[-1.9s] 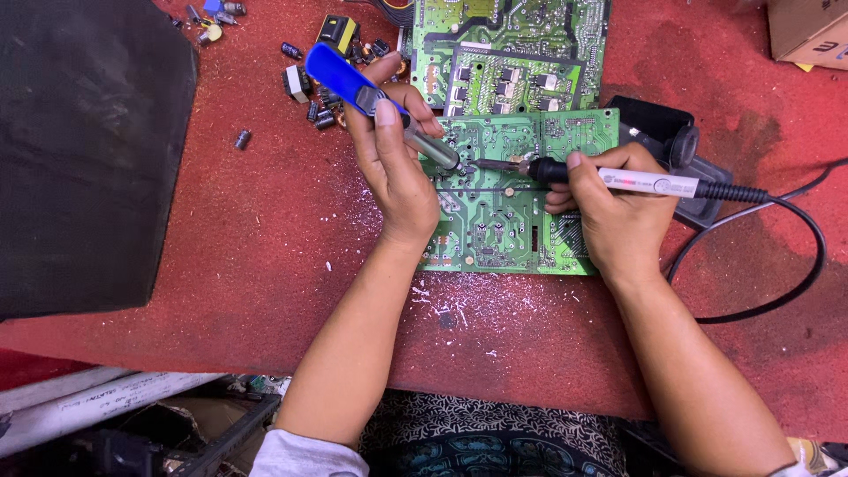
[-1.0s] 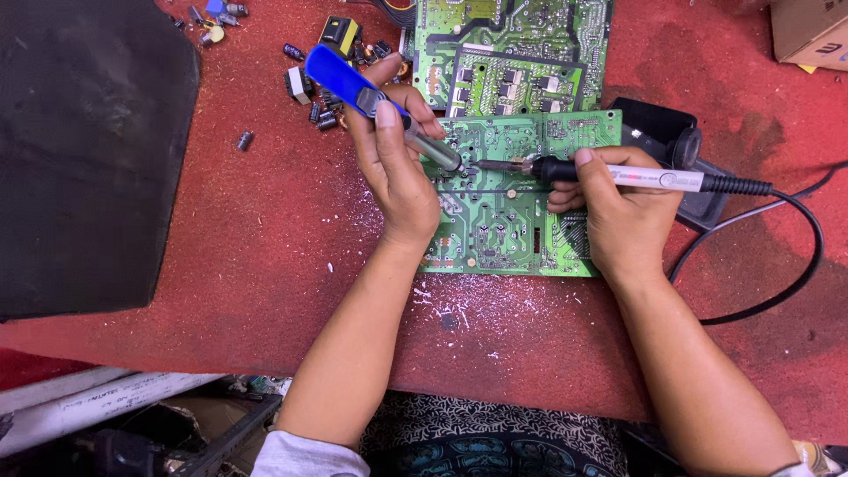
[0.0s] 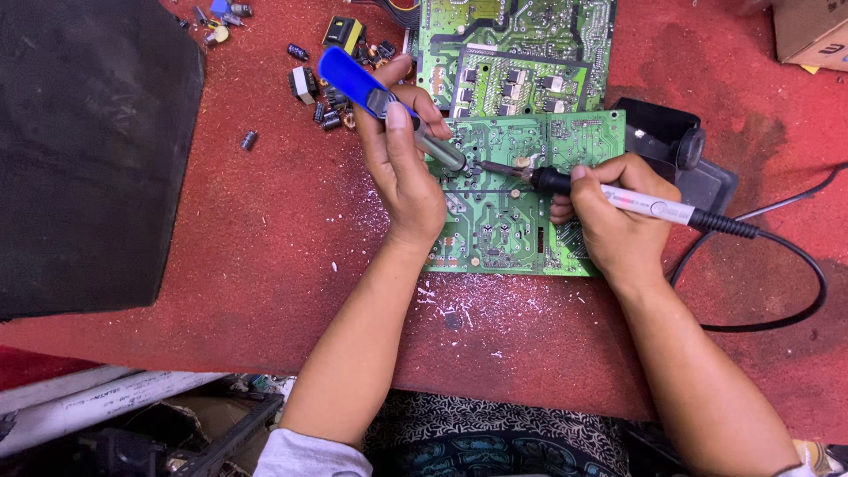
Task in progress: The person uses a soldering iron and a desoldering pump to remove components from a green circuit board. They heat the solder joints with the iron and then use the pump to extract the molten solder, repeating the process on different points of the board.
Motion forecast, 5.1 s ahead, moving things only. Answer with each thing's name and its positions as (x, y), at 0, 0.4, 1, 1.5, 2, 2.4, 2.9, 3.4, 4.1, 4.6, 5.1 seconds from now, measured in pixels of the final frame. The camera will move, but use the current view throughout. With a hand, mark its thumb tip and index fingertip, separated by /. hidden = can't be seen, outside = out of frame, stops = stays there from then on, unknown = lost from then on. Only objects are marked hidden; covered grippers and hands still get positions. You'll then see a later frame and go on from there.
white and black soldering iron: (611, 195) (615, 200) (615, 195) (613, 197) (610, 200) (615, 190) (623, 161) (620, 167) (617, 172) stops
right hand: (575, 164)/(582, 189) (581, 170)/(589, 192) (578, 166)/(585, 188) (574, 168)/(586, 187) (572, 173)/(581, 185) (569, 165)/(580, 174) (577, 162)/(573, 143) (576, 157)/(575, 153) (567, 160)/(574, 163) stops

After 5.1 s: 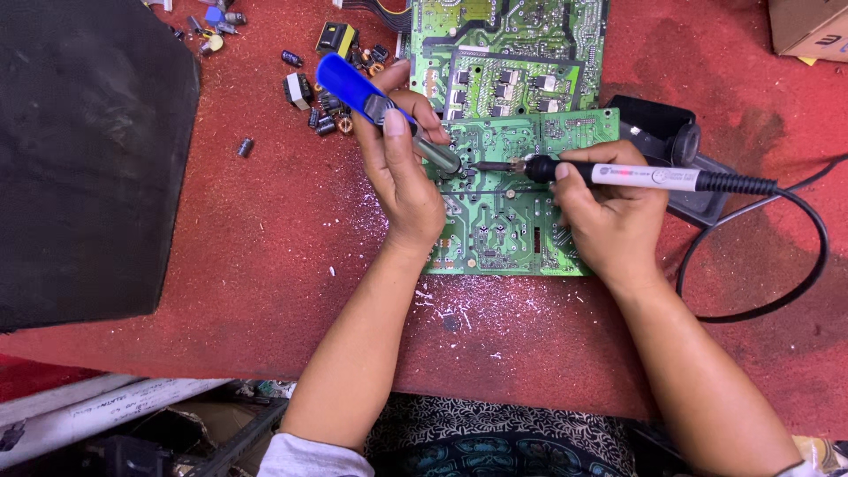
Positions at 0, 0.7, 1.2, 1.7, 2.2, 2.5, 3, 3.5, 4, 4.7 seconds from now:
blue and silver desoldering pump: (387, 114) (383, 114) (385, 115) (385, 117) (389, 114) (386, 114) (385, 114) (372, 110) (315, 115) (322, 114)
white and black soldering iron: (612, 174) (611, 188) (601, 201) (599, 211) (594, 216) (592, 218) (595, 215) (596, 216) (603, 205) (659, 192)
left hand: (390, 115)/(400, 71) (386, 118)/(395, 72) (388, 118)/(397, 71) (388, 120)/(397, 74) (391, 118)/(401, 72) (386, 116)/(396, 72) (387, 117)/(397, 74) (366, 106)/(381, 69) (294, 115)/(281, 74) (314, 106)/(307, 70)
right hand: (563, 164)/(569, 164) (567, 177)/(573, 172) (554, 186)/(560, 178) (556, 194)/(561, 187) (552, 204)/(558, 192) (553, 205)/(557, 197) (555, 201)/(561, 195) (555, 200)/(561, 193) (555, 194)/(560, 183) (638, 166)/(638, 155)

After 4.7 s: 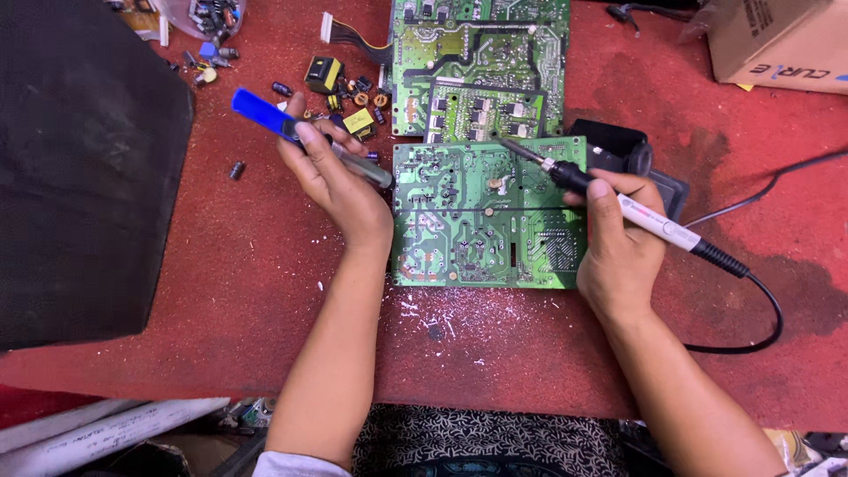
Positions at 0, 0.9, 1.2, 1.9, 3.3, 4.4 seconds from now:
blue and silver desoldering pump: (311, 138) (326, 140) (296, 133) (368, 170) (379, 173) (389, 175)
white and black soldering iron: (619, 204) (615, 221) (622, 249) (609, 260) (597, 280) (577, 304)
green circuit board with black cross lines: (492, 212) (484, 224) (482, 225) (481, 219) (468, 221) (468, 221)
left hand: (304, 131)/(297, 99) (319, 127)/(325, 107) (302, 123)/(299, 105) (347, 169)/(383, 144) (369, 172)/(403, 146) (380, 176)/(412, 151)
right hand: (598, 181)/(598, 171) (591, 201)/(591, 192) (580, 228)/(600, 213) (584, 237)/(584, 236) (558, 254)/(568, 257) (539, 271)/(552, 272)

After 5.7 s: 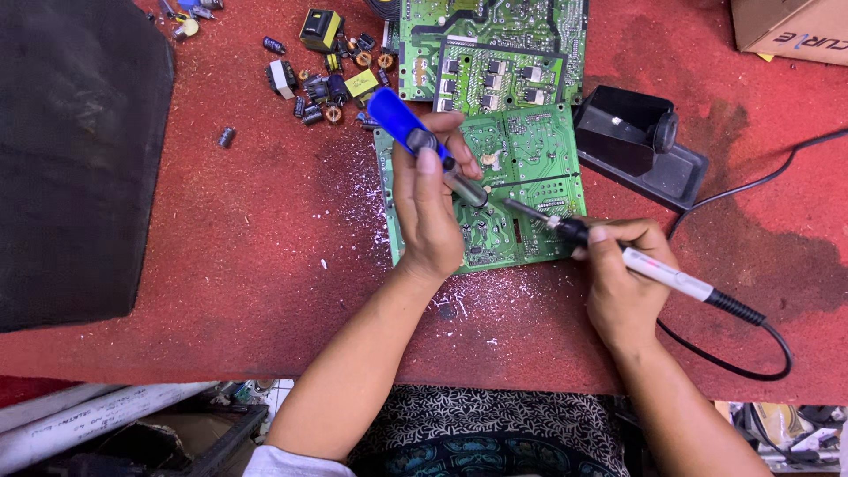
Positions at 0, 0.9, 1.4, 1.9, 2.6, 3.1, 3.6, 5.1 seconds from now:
blue and silver desoldering pump: (427, 147) (382, 169) (383, 153) (395, 142) (403, 142) (404, 142) (408, 141) (469, 133)
white and black soldering iron: (628, 257) (630, 261) (633, 262) (632, 265) (614, 265) (610, 266) (609, 268) (652, 258)
left hand: (427, 156)/(456, 122) (302, 137)/(400, 192) (355, 119)/(372, 89) (369, 130)/(393, 100) (389, 135)/(408, 103) (392, 137)/(410, 104) (398, 139)/(415, 105) (500, 151)/(505, 125)
right hand: (601, 234)/(600, 242) (595, 232)/(603, 237) (601, 231)/(611, 237) (596, 234)/(605, 242) (578, 238)/(586, 237) (573, 236)/(584, 242) (571, 234)/(583, 246) (622, 222)/(628, 234)

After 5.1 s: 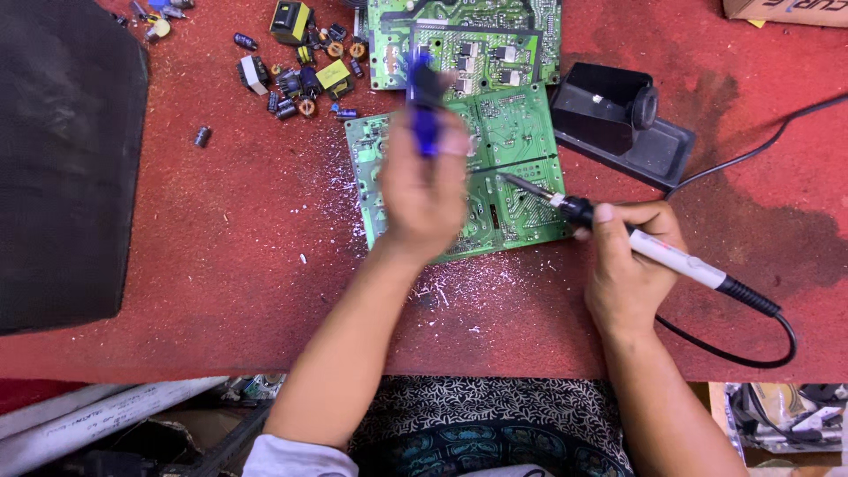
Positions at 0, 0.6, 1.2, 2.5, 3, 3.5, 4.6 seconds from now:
blue and silver desoldering pump: (425, 119) (342, 137) (330, 113) (352, 117) stops
white and black soldering iron: (633, 240) (611, 242) (599, 243) (583, 244) (579, 248) (578, 250) (576, 257)
left hand: (456, 136)/(463, 109) (312, 95)/(317, 50) (314, 101)/(314, 62) (347, 107)/(349, 70) stops
right hand: (602, 204)/(608, 216) (574, 210)/(581, 220) (564, 215)/(575, 215) (540, 227)/(552, 221) (540, 229)/(551, 225) (537, 230)/(549, 225) (533, 236)/(541, 228)

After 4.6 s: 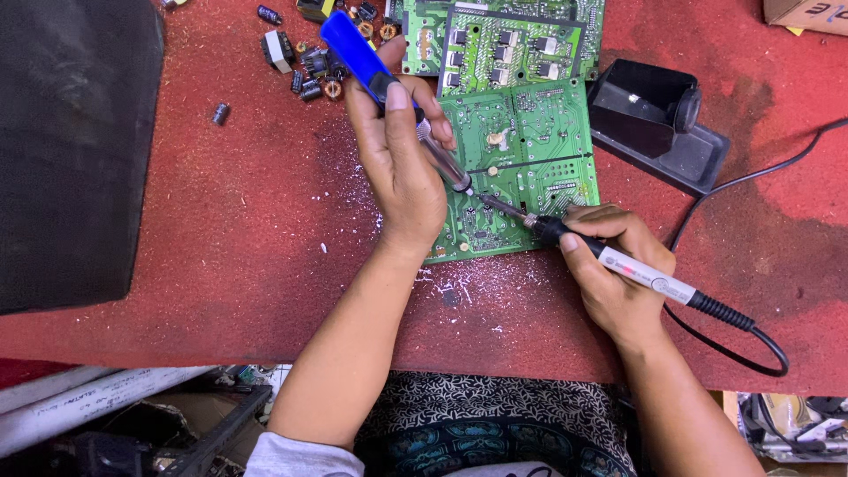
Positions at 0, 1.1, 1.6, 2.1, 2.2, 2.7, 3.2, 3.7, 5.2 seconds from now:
blue and silver desoldering pump: (396, 101) (395, 102) (400, 103) (533, 159) (448, 121) (307, 94) (285, 98) (329, 94) (392, 66)
white and black soldering iron: (611, 260) (607, 261) (634, 244) (647, 241) (646, 243) (651, 241) (672, 181) (689, 201) (665, 168)
green circuit board with black cross lines: (493, 171) (493, 171) (493, 171) (493, 171) (493, 171) (493, 171) (493, 171) (492, 187) (484, 194)
left hand: (394, 91)/(397, 51) (392, 94)/(396, 50) (402, 98)/(403, 54) (544, 186)/(526, 117) (476, 145)/(496, 124) (308, 79)/(275, 34) (252, 80)/(251, 36) (309, 78)/(306, 39) (367, 53)/(406, 33)
right hand: (566, 236)/(575, 228) (563, 240)/(573, 232) (601, 218)/(604, 217) (613, 214)/(619, 214) (609, 214)/(621, 212) (616, 211)/(625, 213) (648, 164)/(655, 158) (658, 179)/(668, 172) (631, 142)/(630, 149)

